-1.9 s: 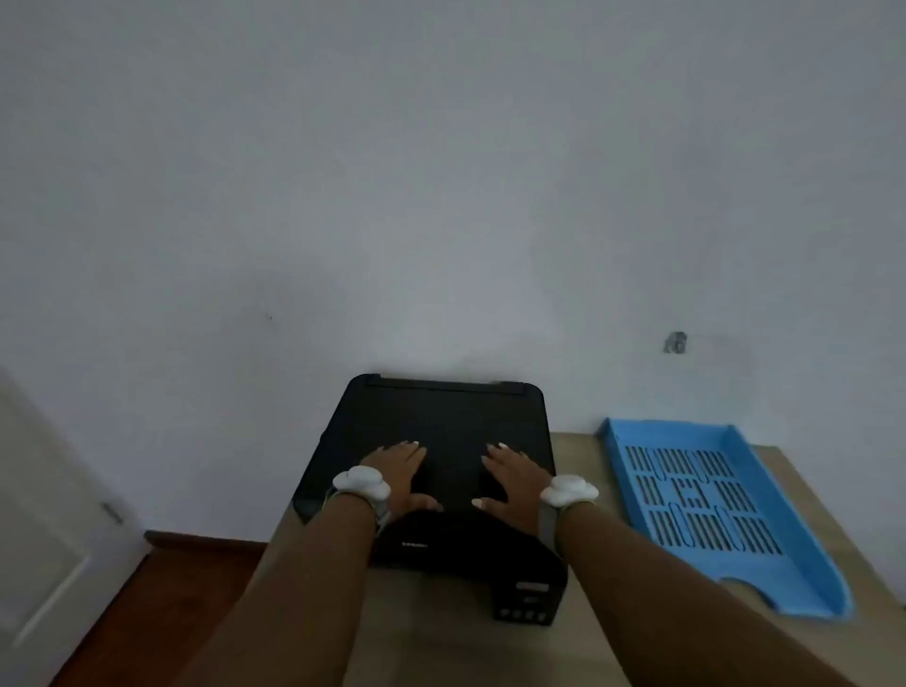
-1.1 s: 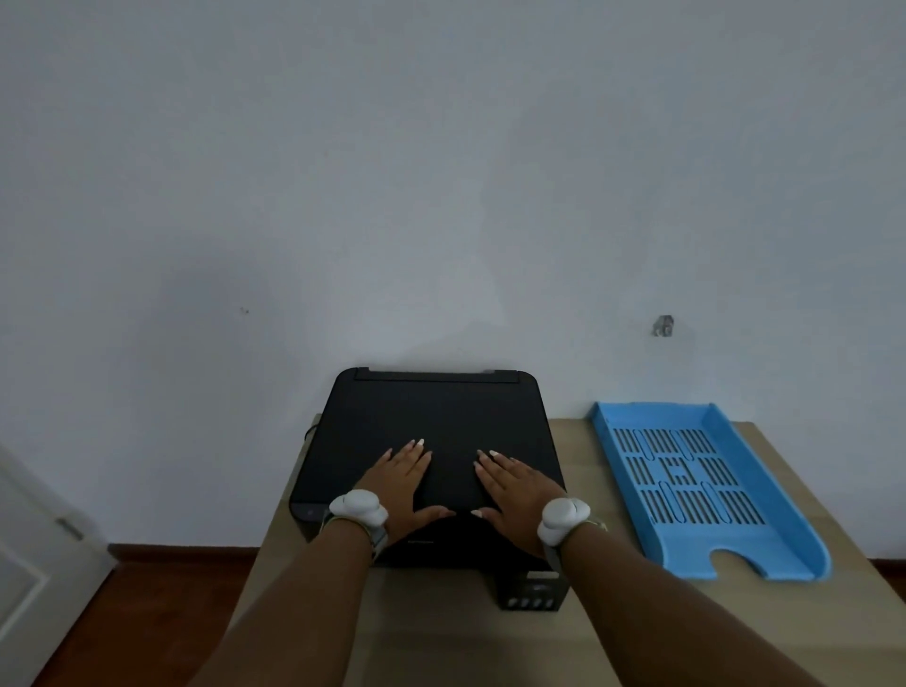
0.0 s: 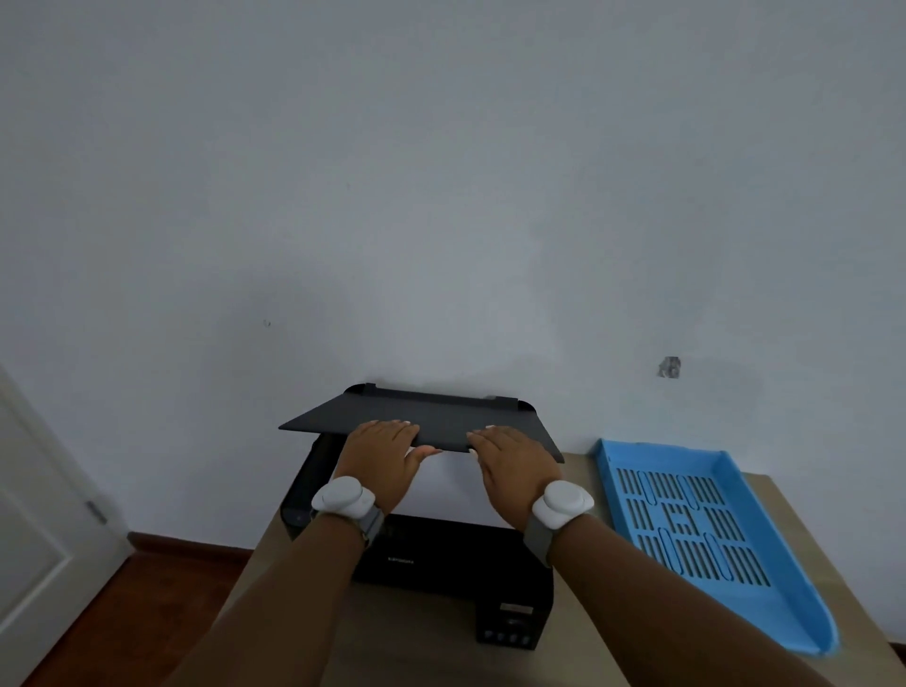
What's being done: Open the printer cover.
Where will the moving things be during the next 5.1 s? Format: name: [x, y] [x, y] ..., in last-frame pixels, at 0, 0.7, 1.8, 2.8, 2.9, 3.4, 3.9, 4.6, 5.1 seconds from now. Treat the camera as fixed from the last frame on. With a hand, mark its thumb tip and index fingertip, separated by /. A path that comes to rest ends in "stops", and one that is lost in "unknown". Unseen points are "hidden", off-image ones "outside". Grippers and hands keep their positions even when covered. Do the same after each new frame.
black printer cover with white underside: [430, 418] [434, 400] [443, 365] [445, 349] stops
left hand: [435, 437]/[408, 445] [443, 391]/[414, 404] [431, 350]/[410, 323] [424, 325]/[408, 290] [425, 324]/[410, 287] [430, 313]/[414, 280] [432, 309]/[417, 275] [431, 313]/[418, 280] [414, 391]/[417, 374]
right hand: [477, 453]/[467, 427] [494, 483]/[489, 419] [497, 396]/[498, 339] [494, 352]/[500, 303] [495, 348]/[499, 300] [492, 336]/[499, 291] [490, 324]/[498, 280] [489, 326]/[493, 279] [480, 387]/[472, 379]

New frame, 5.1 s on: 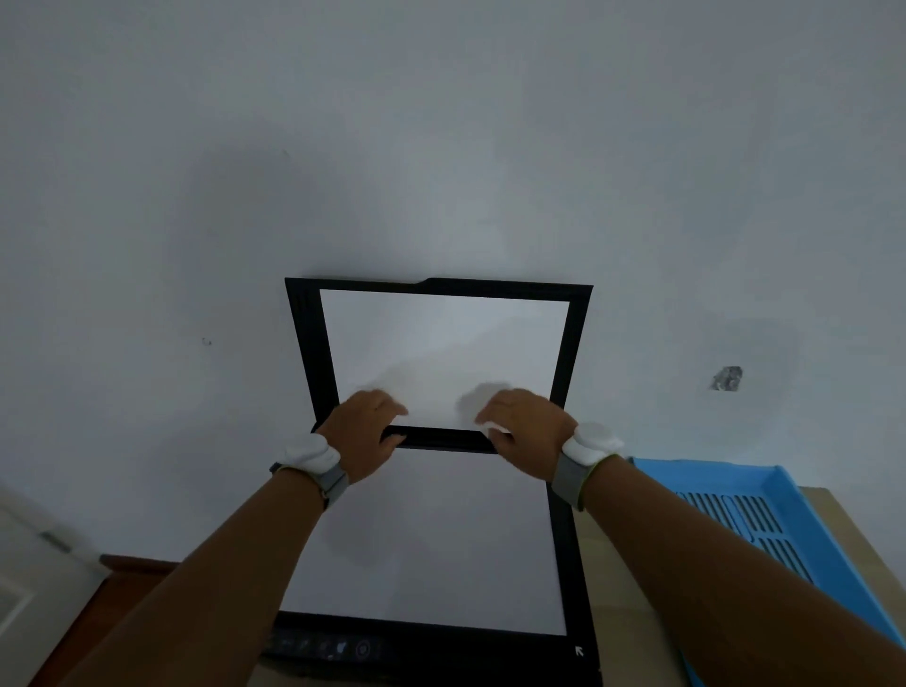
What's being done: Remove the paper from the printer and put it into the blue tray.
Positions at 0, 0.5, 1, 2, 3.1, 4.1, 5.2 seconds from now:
white sheet of paper: [433, 534] [433, 534] [434, 533] [432, 532] [448, 328] [525, 326] [784, 387]
left hand: [402, 432]/[404, 406] [393, 492]/[391, 434] [393, 495]/[391, 436] [386, 441]/[384, 424] [346, 376]/[310, 365] [411, 401]/[399, 390] [628, 445]/[603, 434]
right hand: [489, 427]/[478, 414] [484, 484]/[493, 439] [484, 483]/[495, 442] [507, 446]/[496, 438] [568, 376]/[568, 367] [612, 397]/[607, 388] [812, 453]/[796, 445]

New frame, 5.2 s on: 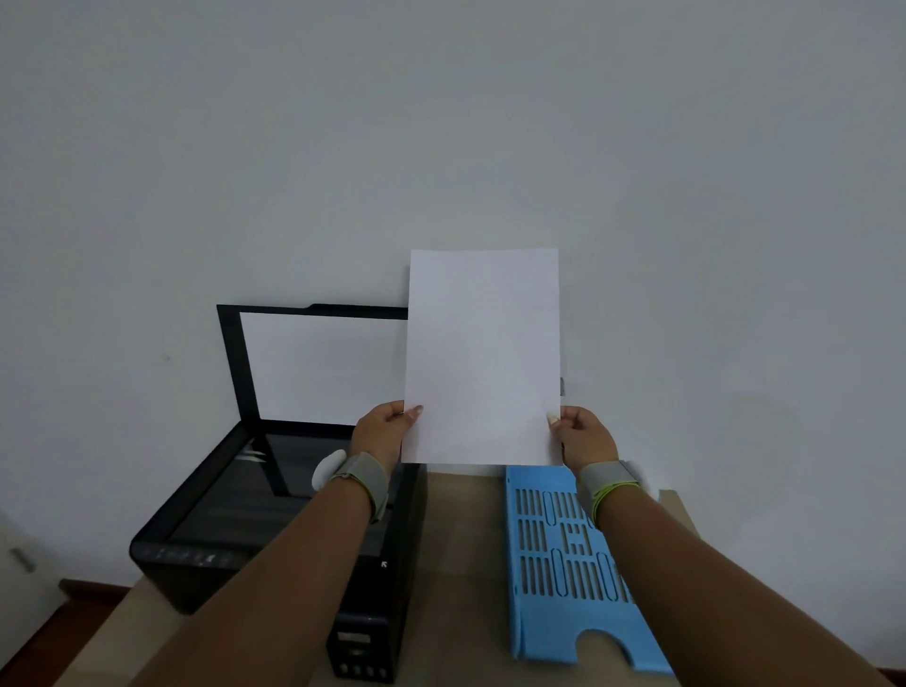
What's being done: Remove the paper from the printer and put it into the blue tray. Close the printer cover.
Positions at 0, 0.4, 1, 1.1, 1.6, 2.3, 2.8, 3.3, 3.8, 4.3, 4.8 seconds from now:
white sheet of paper: [483, 356] [522, 396] [555, 467] [561, 478] [572, 526] [572, 563] [574, 566] [574, 567] [572, 564] [568, 573] [568, 573]
left hand: [419, 407]/[414, 406] [473, 447]/[466, 449] [517, 512]/[509, 513] [523, 522]/[517, 522] [538, 555]/[527, 553] [527, 578]/[523, 571] [553, 573]/[545, 579] [558, 568]/[535, 575] [561, 573]/[538, 575] unknown
right hand: [551, 416]/[552, 415] [602, 457]/[602, 456] [638, 524]/[639, 526] [644, 534]/[646, 534] [658, 576]/[659, 573] [669, 590]/[665, 580] [664, 596]/[666, 596] [659, 595]/[665, 599] [659, 597]/[659, 594] [614, 585]/[615, 575] [588, 496]/[586, 482]

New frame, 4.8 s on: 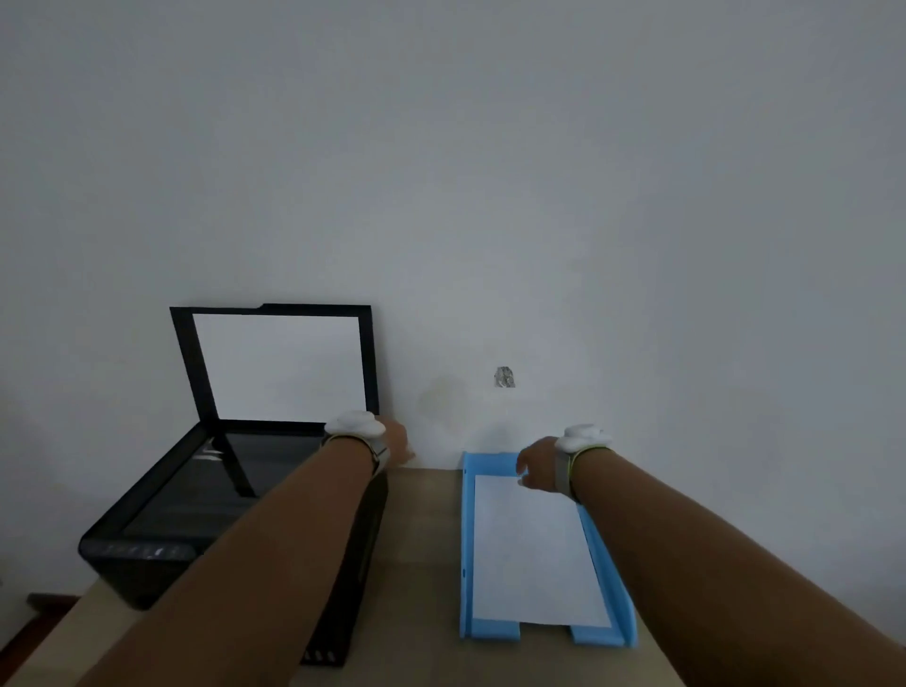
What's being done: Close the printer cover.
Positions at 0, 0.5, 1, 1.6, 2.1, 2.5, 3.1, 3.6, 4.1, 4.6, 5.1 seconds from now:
black printer cover with white underside: [279, 368] [279, 368] [279, 368] [279, 368] [276, 365] [283, 366] [273, 374] [256, 389] [242, 433] [244, 455] [252, 473]
left hand: [406, 451]/[392, 448] [330, 380]/[325, 356] [262, 350]/[262, 323] [237, 337]/[237, 305] [248, 328]/[245, 299] [249, 332]/[245, 301] [236, 322]/[223, 330] [227, 354]/[201, 370] [219, 447]/[207, 437] [221, 509]/[239, 466] [225, 535]/[245, 483]
right hand: [519, 476]/[521, 464] [446, 386]/[449, 370] [362, 352]/[367, 330] [319, 336]/[329, 311] [310, 327]/[316, 293] [315, 327]/[322, 296] [321, 324]/[323, 323] [292, 352]/[312, 362] [243, 456]/[264, 429] [245, 515]/[263, 468] [245, 543]/[268, 489]

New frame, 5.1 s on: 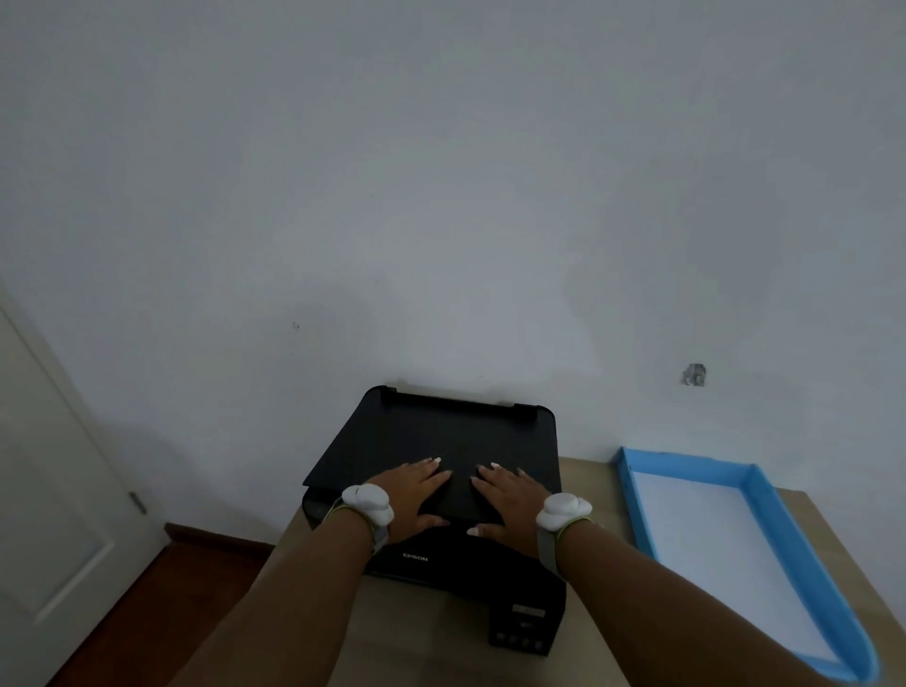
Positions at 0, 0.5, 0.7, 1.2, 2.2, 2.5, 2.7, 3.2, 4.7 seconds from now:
left hand: [446, 516]/[449, 463] [443, 527]/[448, 470] [443, 526]/[447, 470] [441, 518]/[443, 468] [442, 438]/[432, 408] [447, 424]/[436, 393] [450, 417]/[438, 391] [451, 410]/[441, 390] [444, 433]/[435, 410]
right hand: [469, 527]/[472, 472] [471, 537]/[470, 479] [469, 539]/[470, 481] [471, 528]/[473, 478] [471, 456]/[488, 422] [465, 441]/[476, 407] [462, 431]/[474, 400] [462, 419]/[471, 398] [483, 449]/[488, 425]

